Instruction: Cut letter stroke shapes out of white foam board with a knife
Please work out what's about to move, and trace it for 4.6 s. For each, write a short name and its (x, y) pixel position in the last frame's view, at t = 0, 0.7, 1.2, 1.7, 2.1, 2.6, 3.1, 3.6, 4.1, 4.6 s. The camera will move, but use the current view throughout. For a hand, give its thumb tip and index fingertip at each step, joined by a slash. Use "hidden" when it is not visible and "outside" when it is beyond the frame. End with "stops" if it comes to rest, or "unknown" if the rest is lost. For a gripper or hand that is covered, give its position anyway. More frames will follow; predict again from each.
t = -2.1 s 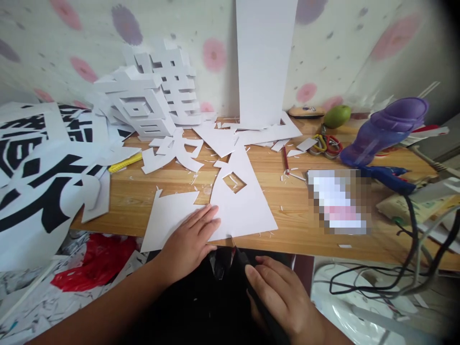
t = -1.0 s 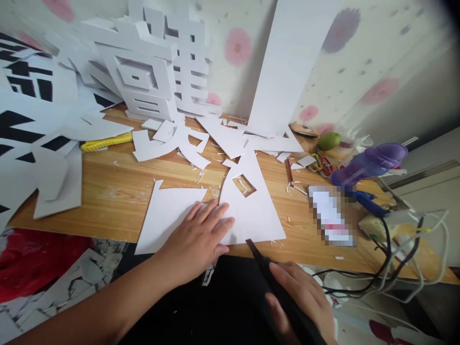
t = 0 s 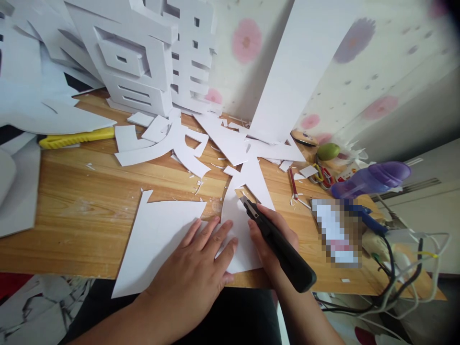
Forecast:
black utility knife: (279, 243) (272, 248) (274, 263) (279, 282) (284, 304) (295, 326) outside outside outside (306, 287)
notched white foam board piece: (162, 240) (161, 238) (161, 239) (161, 239) (162, 240) (163, 239) (164, 237) (164, 238) (161, 237) (153, 250)
white foam board piece with square hole: (244, 220) (244, 220) (244, 220) (244, 220) (244, 220) (244, 220) (244, 220) (244, 220) (244, 220) (258, 222)
left hand: (234, 273)/(237, 243) (234, 271)/(238, 242) (233, 268)/(233, 238) (230, 267)/(232, 239) (231, 267)/(230, 241) (229, 264)/(231, 240) (225, 263)/(230, 240) (227, 264)/(232, 241) (231, 269)/(229, 237) (223, 280)/(227, 251)
right hand: (251, 222)/(256, 208) (248, 228)/(251, 213) (249, 238)/(251, 221) (252, 253)/(255, 235) (255, 269)/(257, 247) (264, 291)/(262, 269) (275, 317)/(270, 294) outside/(274, 321) (309, 335)/(319, 289) (294, 264)/(300, 240)

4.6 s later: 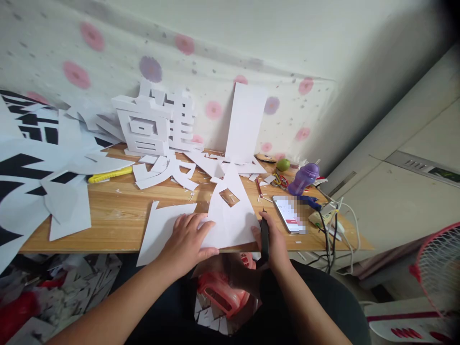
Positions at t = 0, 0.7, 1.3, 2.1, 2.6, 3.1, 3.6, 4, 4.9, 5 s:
black utility knife: (264, 240) (294, 261) (289, 265) (267, 203) (257, 208) (256, 210) (253, 211) (254, 213) (256, 221) (256, 221)
notched white foam board piece: (168, 228) (159, 238) (154, 224) (192, 201) (190, 205) stops
white foam board piece with square hole: (236, 215) (248, 221) (235, 238) (232, 232) stops
left hand: (213, 245)/(213, 226) (207, 277)/(214, 240) (184, 273)/(201, 238) (209, 231)/(220, 217) (219, 224)/(225, 215) (219, 224)/(225, 216) (221, 248)/(224, 216) stops
right hand: (254, 226)/(258, 214) (275, 238)/(279, 235) (268, 242)/(276, 237) (245, 203)/(244, 194) (239, 210)/(233, 198) (237, 210)/(232, 199) (237, 210)/(230, 199) (240, 212)/(231, 200) (244, 219)/(235, 207) (244, 218)/(235, 208)

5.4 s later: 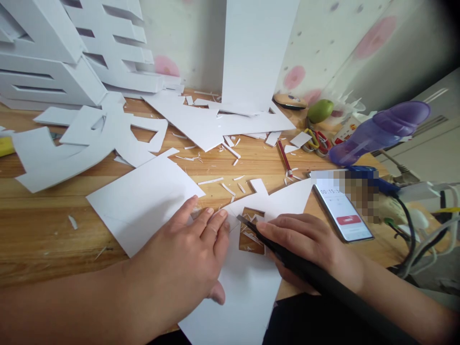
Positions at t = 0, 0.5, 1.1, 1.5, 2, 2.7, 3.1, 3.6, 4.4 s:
black utility knife: (320, 280) (354, 255) (310, 251) (308, 252) (308, 257) (319, 284) (330, 287) (322, 239) (323, 326)
notched white foam board piece: (154, 218) (155, 217) (154, 219) (153, 219) (153, 219) (158, 216) (157, 216) (156, 207) (128, 204)
white foam board piece with square hole: (247, 273) (247, 273) (247, 273) (247, 273) (247, 273) (247, 273) (247, 273) (247, 273) (250, 262)
left hand: (224, 294)/(228, 226) (225, 282)/(226, 228) (229, 254)/(228, 226) (215, 249)/(228, 228) (213, 248)/(227, 227) (216, 253)/(228, 229) (216, 250)/(228, 227) (210, 243)/(212, 228) (169, 246)/(197, 215)
right hand: (276, 249)/(258, 231) (282, 241)/(269, 223) (253, 231)/(244, 208) (251, 232)/(242, 208) (252, 233)/(242, 211) (268, 245)/(245, 224) (275, 251)/(255, 232) (279, 213)/(270, 188) (294, 315)/(278, 293)

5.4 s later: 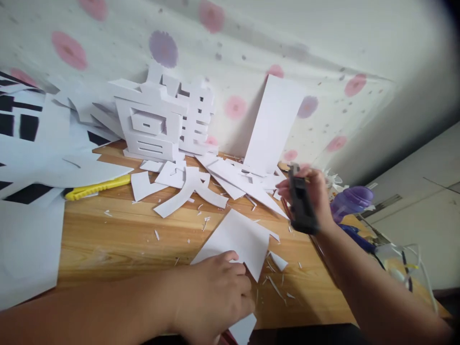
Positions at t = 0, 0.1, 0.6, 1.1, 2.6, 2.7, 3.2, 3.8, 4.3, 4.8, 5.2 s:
black utility knife: (300, 203) (343, 223) (347, 301) (385, 283) (307, 274) (291, 274) (277, 279) (275, 286) (280, 296) (283, 300) (286, 306)
notched white foam board piece: (231, 251) (237, 255) (248, 225) (251, 235) (249, 237) stops
left hand: outside/(242, 317) outside/(245, 326) (217, 261)/(252, 263) (221, 272)/(252, 287) (229, 276)/(241, 239) (232, 280)/(246, 242) (235, 277)/(250, 248) (231, 282)/(250, 248) stops
right hand: (280, 192)/(297, 179) (308, 208)/(318, 197) (310, 289)/(304, 261) (336, 245)/(337, 239) (271, 266)/(269, 251) (269, 270)/(265, 254) (265, 275)/(259, 260) (264, 281)/(256, 261) (265, 287)/(257, 267) (270, 292)/(260, 270) (273, 300)/(263, 274)

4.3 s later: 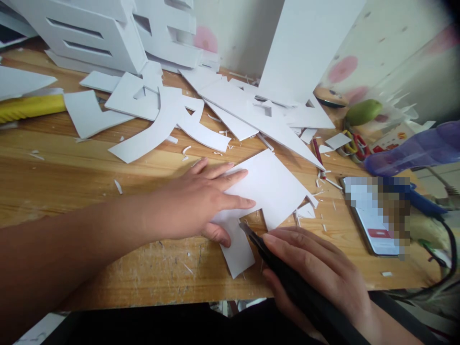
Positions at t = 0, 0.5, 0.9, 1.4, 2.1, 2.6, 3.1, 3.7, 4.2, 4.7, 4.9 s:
black utility knife: (298, 289) (303, 300) (307, 305) (314, 316) (336, 335) (322, 306) (319, 307) (323, 334) outside outside outside
right hand: (273, 265)/(263, 242) (280, 274)/(269, 250) (282, 281)/(271, 254) (290, 291)/(281, 268) (313, 304)/(301, 284) (271, 265)/(266, 239) (267, 260)/(259, 239) (285, 287)/(271, 263) (290, 306)/(277, 285) (299, 322)/(283, 304) (287, 326)/(278, 306)

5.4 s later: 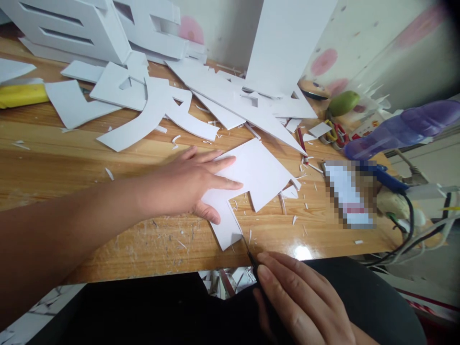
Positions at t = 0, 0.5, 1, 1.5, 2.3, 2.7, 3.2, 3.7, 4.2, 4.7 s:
black utility knife: (267, 301) (277, 306) (327, 311) (345, 263) (279, 150) (276, 152) (277, 153) (275, 151) (272, 147) (269, 145)
notched white foam board piece: (241, 179) (242, 179) (242, 178) (242, 184) (235, 187) stops
right hand: (264, 282)/(260, 277) (268, 279)/(266, 276) (281, 273)/(282, 253) (272, 232)/(269, 213) (249, 182)/(248, 172) (247, 184)/(246, 175) (250, 189)/(245, 181) (247, 186)/(244, 175) (248, 182)/(241, 173) (251, 179)/(244, 170)

